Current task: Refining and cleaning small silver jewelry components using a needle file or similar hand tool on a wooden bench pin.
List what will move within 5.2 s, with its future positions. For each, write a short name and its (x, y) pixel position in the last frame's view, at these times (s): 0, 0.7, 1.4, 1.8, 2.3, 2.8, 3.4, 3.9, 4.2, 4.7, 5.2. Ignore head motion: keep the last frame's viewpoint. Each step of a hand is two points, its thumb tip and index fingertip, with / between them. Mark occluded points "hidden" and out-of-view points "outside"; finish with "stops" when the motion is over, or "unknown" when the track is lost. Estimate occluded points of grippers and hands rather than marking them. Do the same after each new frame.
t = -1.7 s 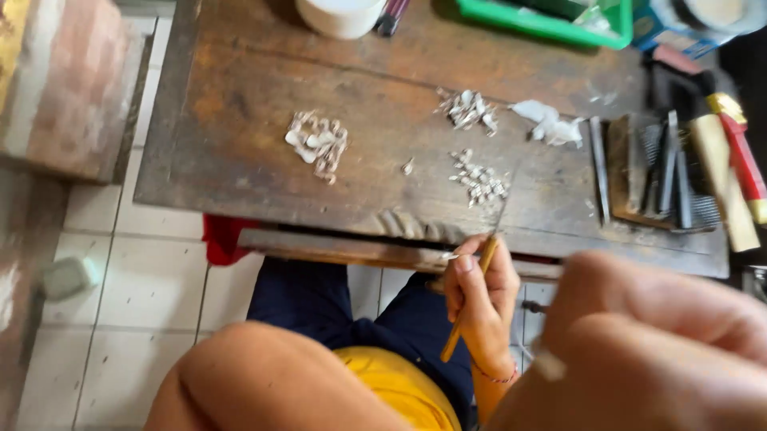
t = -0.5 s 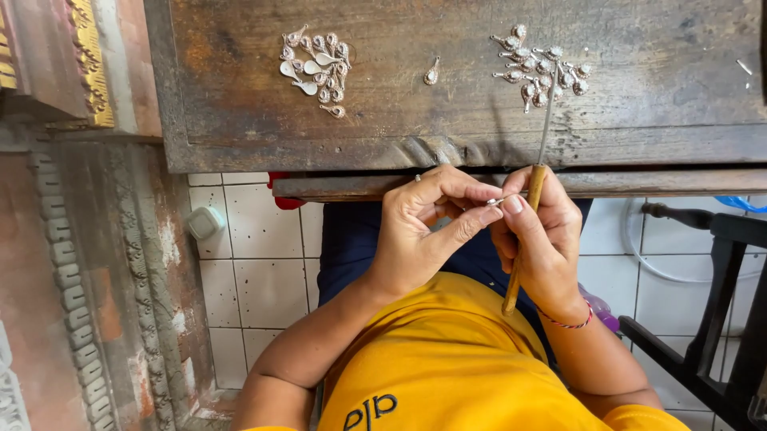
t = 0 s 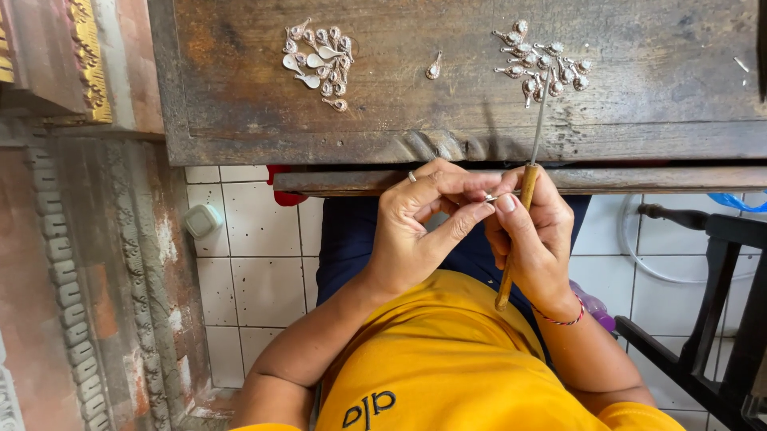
needle file with wooden handle: (529, 188) (508, 202) (515, 195) (517, 191) (520, 188) (501, 223) (492, 212) (492, 211) (501, 227) (499, 224) (496, 214)
small silver teardrop jewelry piece: (490, 199) (493, 208) (473, 204) (475, 203) (475, 207) (446, 170) stops
left hand: (489, 205)/(496, 192) (493, 217)/(494, 202) (473, 214)/(467, 199) (473, 210)/(468, 200) (477, 218)/(470, 206) (443, 178)/(445, 174) (446, 169)/(444, 179) (444, 168)/(444, 174) stops
right hand: (507, 195)/(502, 201) (496, 201)/(486, 216) (495, 201)/(479, 201) (496, 200)/(479, 200) (494, 198)/(482, 200) (502, 237)/(500, 203) (487, 224)/(478, 196) (486, 210)/(476, 185) (493, 238)/(483, 206) (491, 237)/(481, 204) (487, 228)/(475, 197)

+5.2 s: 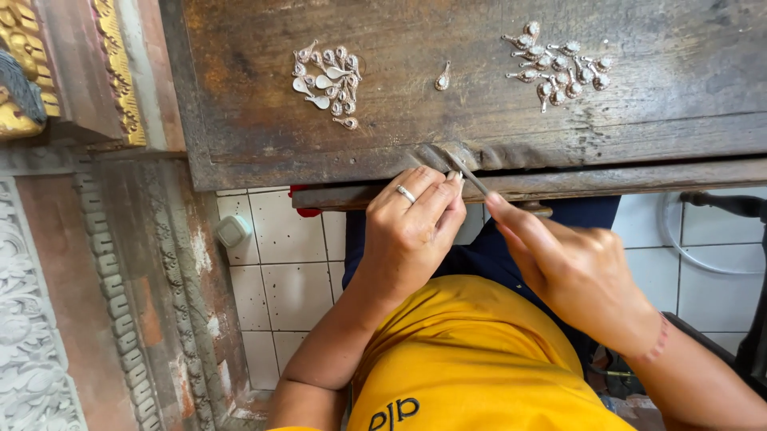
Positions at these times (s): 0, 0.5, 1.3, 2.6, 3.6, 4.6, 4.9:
needle file with wooden handle: (516, 220) (543, 183) (518, 181) (495, 212) (524, 213) (551, 186) (554, 189)
small silver teardrop jewelry piece: (458, 176) (474, 207) (472, 197) (463, 163) (465, 174) (479, 186) (503, 201)
left hand: (455, 176)/(455, 191) (473, 217)/(469, 221) (464, 203)/(467, 202) (463, 174)/(467, 177) (466, 183)/(459, 184) (476, 195)/(471, 205) (498, 213)/(497, 215)
right hand: (508, 235)/(494, 203) (509, 190)/(503, 183) (493, 193)/(487, 178) (495, 216)/(474, 187) (519, 217)/(505, 195) (514, 201)/(516, 169) (518, 200)/(509, 188)

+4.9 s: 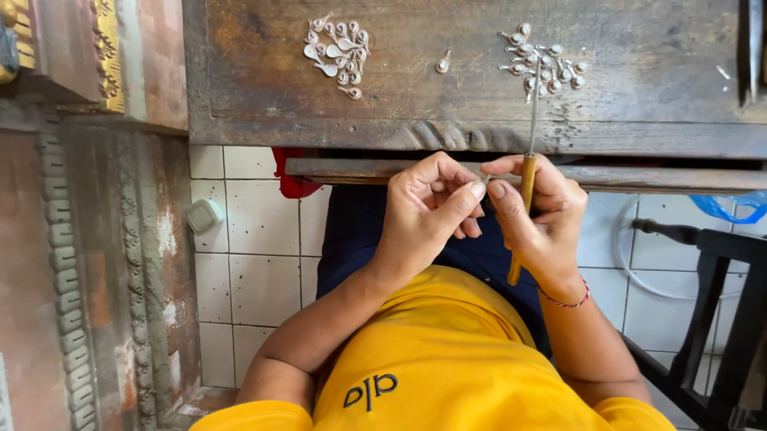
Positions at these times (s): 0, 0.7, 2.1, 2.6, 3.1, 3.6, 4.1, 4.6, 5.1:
needle file with wooden handle: (529, 174) (541, 173) (516, 174) (530, 200) (517, 194) (502, 169) (491, 222) (483, 214) (533, 151)
small silver teardrop jewelry piece: (484, 181) (485, 182) (473, 174) (479, 188) (452, 171) (458, 177) (451, 154) (449, 153) (439, 101)
left hand: (478, 189)/(477, 192) (484, 193)/(487, 178) (476, 184)/(471, 172) (484, 196)/(479, 182) (446, 174)/(458, 163) (453, 181)/(453, 173) (449, 158)/(451, 170) (446, 160)/(445, 173) (434, 114)/(440, 100)
right hand: (497, 181)/(490, 171) (502, 177)/(499, 172) (484, 181)/(477, 176) (487, 191)/(489, 182) (480, 185)/(481, 173) (469, 174)/(469, 172) (494, 228)/(490, 200) (484, 219)/(474, 192) (524, 162)/(530, 127)

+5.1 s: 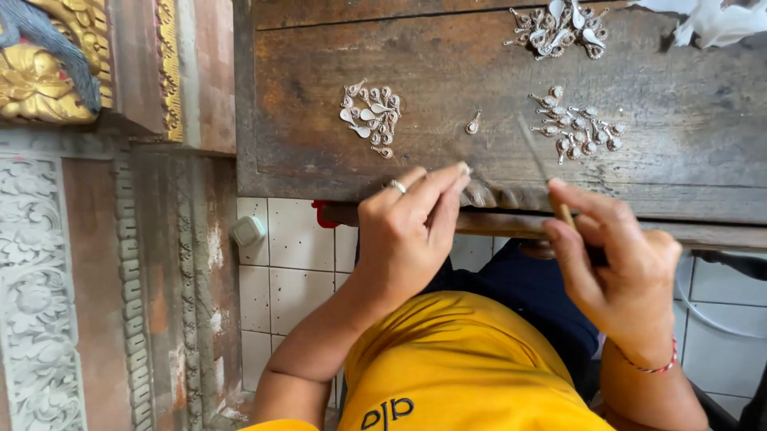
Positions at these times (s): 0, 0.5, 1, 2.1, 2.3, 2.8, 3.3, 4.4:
needle file with wooden handle: (563, 212) (719, 153) (614, 150) (601, 138) (649, 138) (645, 133) (574, 115) (524, 254)
small silver teardrop jewelry piece: (465, 169) (488, 146) stops
small silver teardrop jewelry piece: (563, 146) (563, 146) (563, 146) (576, 156) (574, 157) (587, 148) (542, 132) (477, 217)
left hand: (460, 182)/(466, 168) (444, 134)/(468, 97) (478, 145)/(487, 136) (426, 153)/(453, 132) (495, 210)/(508, 187) (472, 221)/(457, 241) (494, 209)/(484, 207) (476, 220)/(473, 220)
right hand: (554, 222)/(560, 188) (704, 174)/(718, 145) (601, 157)/(594, 163) (582, 154)/(585, 157) (592, 151)/(591, 163) (599, 129)/(604, 143) (559, 120)/(599, 171) (522, 267)/(538, 235)

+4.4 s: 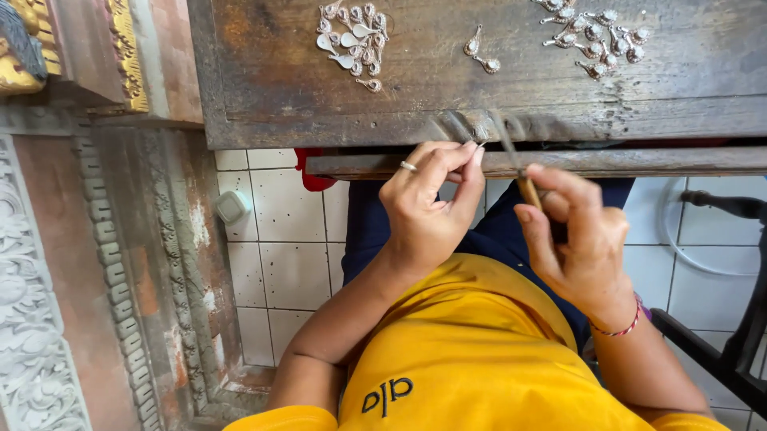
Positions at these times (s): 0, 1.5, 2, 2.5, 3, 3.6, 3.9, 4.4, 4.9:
needle file with wooden handle: (529, 192) (536, 218) (535, 215) (533, 206) (520, 182) (516, 187) (523, 204) (528, 210) (530, 213)
left hand: (477, 153)/(474, 153) (478, 146)/(480, 160) (479, 147)/(480, 161) (476, 143)/(480, 155) (469, 147)/(476, 167) (481, 143)/(481, 160) (482, 144)/(481, 163) (480, 140)/(476, 166) (479, 140)/(476, 169)
right hand: (527, 205)/(545, 169) (533, 221)/(523, 192) (532, 218)/(520, 192) (534, 209)/(522, 182) (517, 195)/(508, 166) (513, 193)/(501, 168) (520, 210)/(510, 184) (526, 217)/(515, 194) (524, 213)/(514, 191)

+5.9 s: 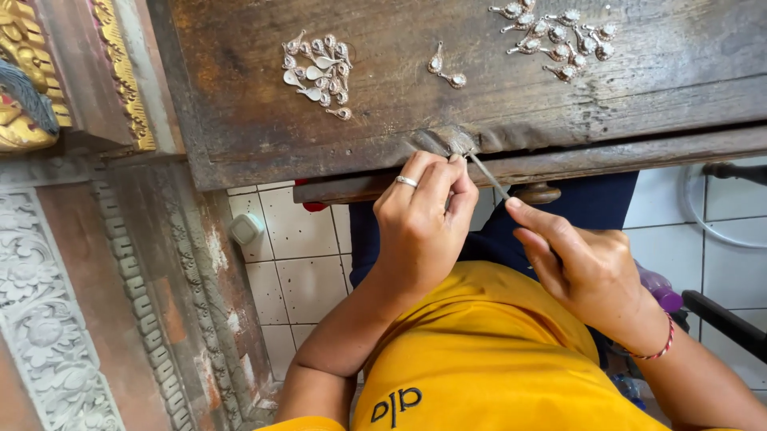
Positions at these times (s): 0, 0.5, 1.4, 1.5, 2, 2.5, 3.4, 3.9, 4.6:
needle file with wooden handle: (533, 225) (524, 224) (497, 149) (494, 148) (518, 233) (517, 232) (510, 207) (503, 151) (532, 186)
small silver teardrop jewelry piece: (463, 156) (459, 157) (467, 167) (466, 165) (465, 156) (466, 158) (466, 162) (468, 176) (467, 159)
left hand: (452, 160)/(459, 175) (448, 160)/(458, 187) (460, 181)/(463, 179) (458, 176)/(461, 176) (450, 167)/(454, 189) (450, 164)/(454, 186) (451, 167)/(451, 193) (462, 189)/(463, 198) (460, 162)/(459, 169)
right hand: (525, 234)/(516, 206) (517, 221)/(501, 197) (486, 160)/(511, 174) (483, 159)/(505, 163) (512, 241)/(504, 210) (508, 238)/(498, 207) (507, 215)/(497, 186) (485, 171)/(482, 171) (539, 212)/(542, 163)

